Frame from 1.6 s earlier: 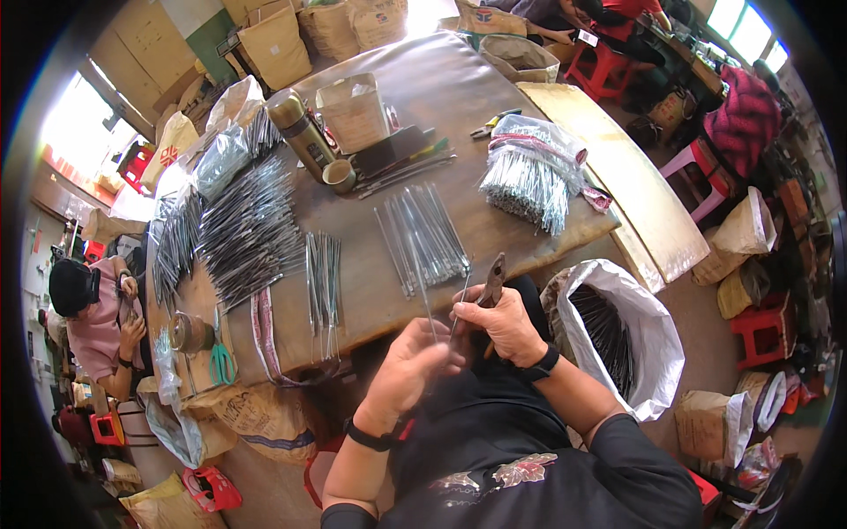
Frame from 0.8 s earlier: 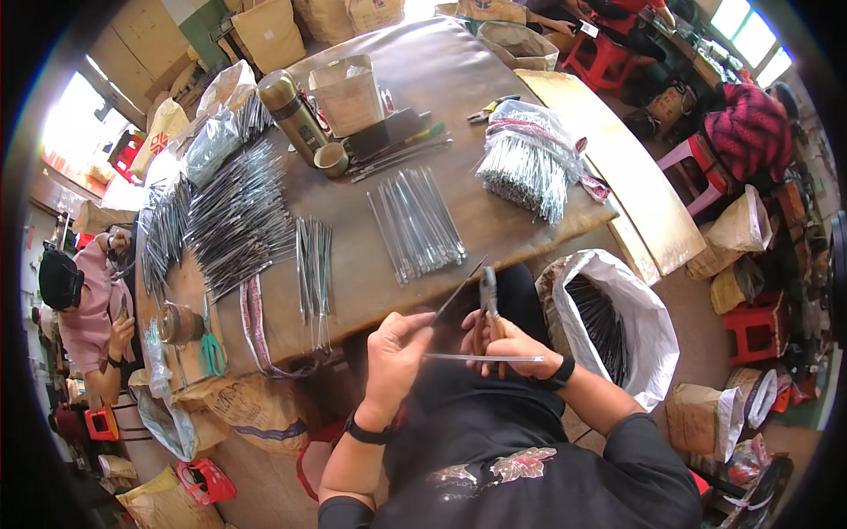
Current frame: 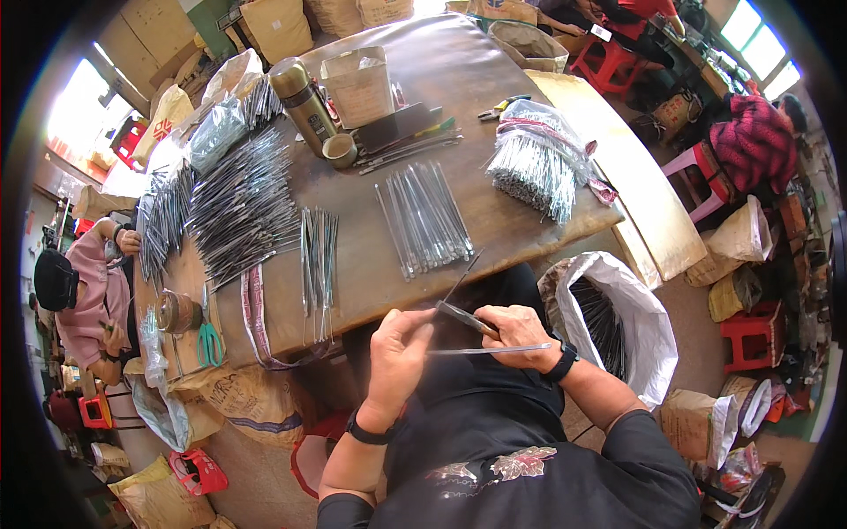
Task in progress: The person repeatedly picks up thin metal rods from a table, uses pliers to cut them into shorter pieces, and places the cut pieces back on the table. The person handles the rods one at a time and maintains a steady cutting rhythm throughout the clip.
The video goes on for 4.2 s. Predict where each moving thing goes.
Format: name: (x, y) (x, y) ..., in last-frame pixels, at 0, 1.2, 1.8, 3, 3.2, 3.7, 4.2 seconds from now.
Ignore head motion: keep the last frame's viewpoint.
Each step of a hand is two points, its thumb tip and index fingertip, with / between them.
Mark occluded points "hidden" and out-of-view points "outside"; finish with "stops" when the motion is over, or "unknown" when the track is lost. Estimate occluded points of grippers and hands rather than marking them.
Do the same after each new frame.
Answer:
pliers with brown handles: (470, 321) (487, 294) (591, 232) (579, 234) (536, 257) (507, 285) (488, 281)
flat metal rod: hidden hidden (375, 244) (364, 256) (404, 271) (389, 275) (369, 282)
thin metal wire: hidden hidden hidden (560, 237) (509, 272) (488, 290) (463, 291)
left hand: (428, 325)/(432, 312) (387, 275)/(369, 268) (372, 276)/(364, 264) (374, 319)/(373, 299) (409, 330)/(406, 312) (433, 338)/(422, 321) (428, 331)/(419, 321)
right hand: (486, 335)/(479, 319) (497, 330)/(480, 316) (587, 242)/(580, 229) (566, 222)/(561, 224) (516, 264)/(517, 258) (473, 298)/(479, 290) (459, 298)/(464, 283)

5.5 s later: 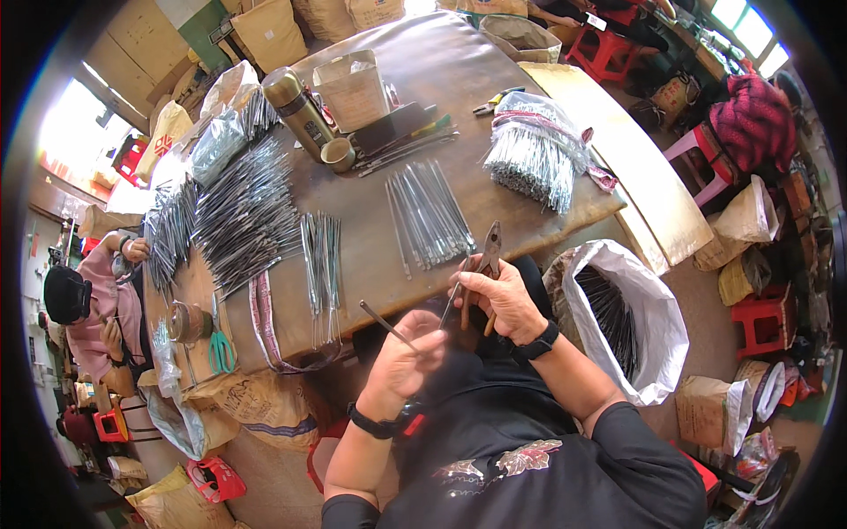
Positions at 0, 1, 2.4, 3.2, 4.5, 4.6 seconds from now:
pliers with brown handles: (487, 264) (478, 277) (476, 317) (477, 313) (592, 231) (597, 219)
flat metal rod: (393, 331) (385, 314) (492, 345) (460, 279) hidden hidden
left hand: (441, 334)/(435, 322) (440, 332)/(444, 314) (438, 324)/(439, 309) (425, 331)/(423, 311) (389, 270)/(387, 265) (381, 275)/(378, 268)
right hand: (465, 274)/(464, 266) (462, 278)/(457, 278) (493, 333)/(476, 310) (485, 323)/(479, 310) (583, 240)/(578, 230) (582, 231)/(581, 223)

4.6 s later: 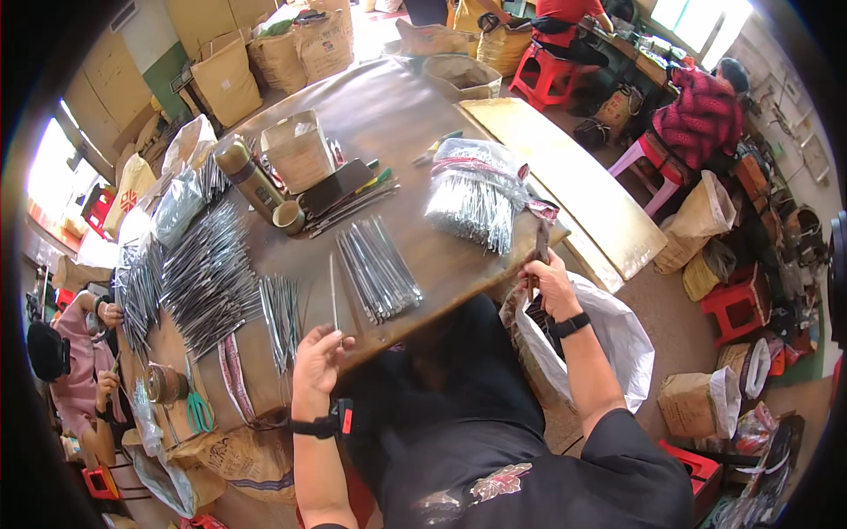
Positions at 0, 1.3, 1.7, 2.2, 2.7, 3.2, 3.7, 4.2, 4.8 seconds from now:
pliers with brown handles: (541, 251) (509, 259) (470, 318) (472, 312) (453, 319) (450, 325) (453, 359) (447, 365) (437, 356)
flat metal rod: (333, 299) (375, 322) (356, 323) (344, 337) (402, 359) (385, 385) (456, 406) (459, 403) (374, 358)
thin metal wire: hidden (488, 282) (445, 331) (431, 336) (432, 341) (431, 336) (425, 339) (425, 338) (371, 356)
left hand: (338, 332)/(335, 325) (388, 370)/(382, 355) (413, 376)/(400, 365) (403, 380)/(396, 368) (425, 395)/(422, 377) (418, 367)/(413, 365) (404, 370)/(405, 358) (404, 372)/(407, 361) (365, 376)/(359, 362)
right hand: (528, 266)/(526, 258) (493, 267)/(489, 260) (439, 334)/(445, 327) (438, 332)/(444, 312) (434, 341)/(431, 327) (434, 343)/(429, 338) (466, 392)/(439, 362) (467, 376)/(454, 360) (455, 374)/(441, 354)

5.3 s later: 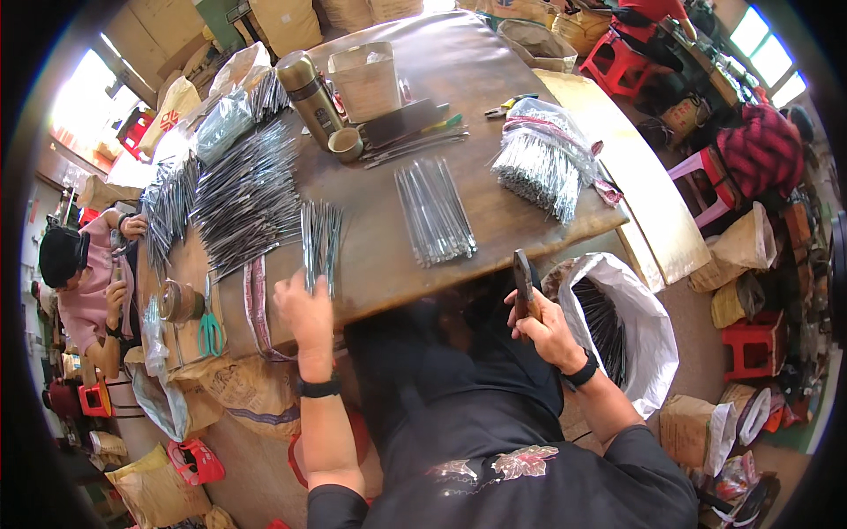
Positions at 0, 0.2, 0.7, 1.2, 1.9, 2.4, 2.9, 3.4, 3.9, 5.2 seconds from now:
pliers with brown handles: (523, 288) (514, 291) (586, 253) (589, 210) (589, 212) (600, 247) (582, 235) (529, 284) (514, 297) (509, 291)
flat metal rod: hidden hidden (392, 227) (401, 232) (405, 247) (386, 262) (421, 262) (445, 282) (401, 270) (462, 310)
thin metal wire: hidden hidden hidden hidden hidden (589, 224) (576, 218) (502, 291) (511, 288) (487, 297)
left hand: (323, 276)/(308, 270) (389, 262)/(377, 254) (393, 262)/(395, 258) (407, 284)/(409, 275) (411, 304)/(412, 292) (398, 313)/(399, 302) (426, 314)/(426, 303) (452, 332)/(446, 319) (455, 333)/(444, 318) (455, 323)/(464, 330)
right hand: (522, 322)/(510, 304) (516, 328)/(502, 312) (583, 262)/(574, 252) (572, 217)/(579, 210) (576, 224)/(584, 216) (597, 224)/(591, 223) (578, 213)/(576, 215) (498, 290)/(503, 284) (480, 311)/(484, 303) (480, 305)/(481, 297)

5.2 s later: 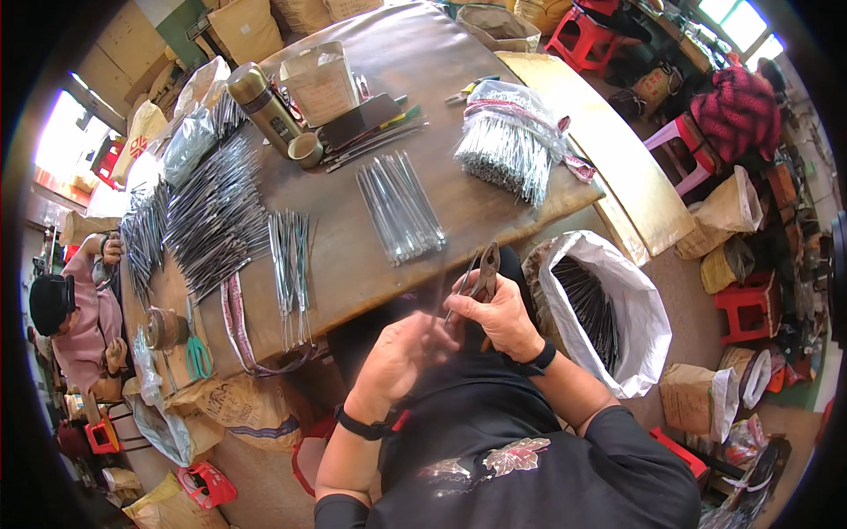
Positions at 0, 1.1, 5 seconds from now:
pliers with brown handles: (483, 282) (464, 314) hidden
flat metal rod: (435, 307) (469, 349) hidden
left hand: (429, 321)/(440, 326) (424, 320)/(427, 308) (236, 416)/(242, 389)
right hand: (454, 299)/(455, 291) (481, 331)/(467, 305) unknown

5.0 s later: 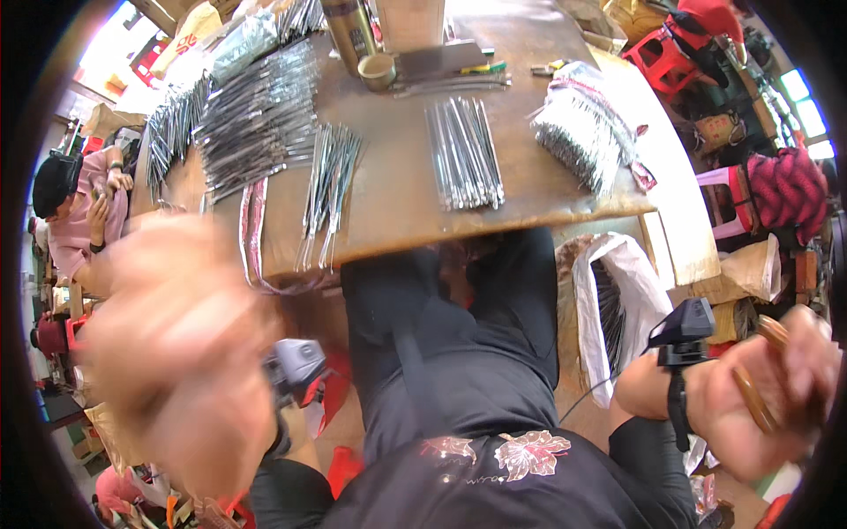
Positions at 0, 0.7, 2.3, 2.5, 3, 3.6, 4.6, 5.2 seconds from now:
pliers with brown handles: hidden (644, 254) (636, 218) (637, 207) (604, 206) (573, 239) (576, 241) (533, 241)
flat metal rod: hidden hidden (416, 171) (422, 172) (432, 173) (440, 204) (443, 258) (484, 247)
thin metal wire: hidden hidden (623, 184) (626, 190) (600, 189) (560, 226) (506, 253) (508, 242)
left hand: (260, 340)/(283, 300) (454, 215)/(449, 186) (405, 199)/(406, 195) (411, 201)/(414, 196) (417, 236)/(418, 220) (463, 276)/(453, 263) (454, 291)/(450, 273) (480, 293)/(486, 286)

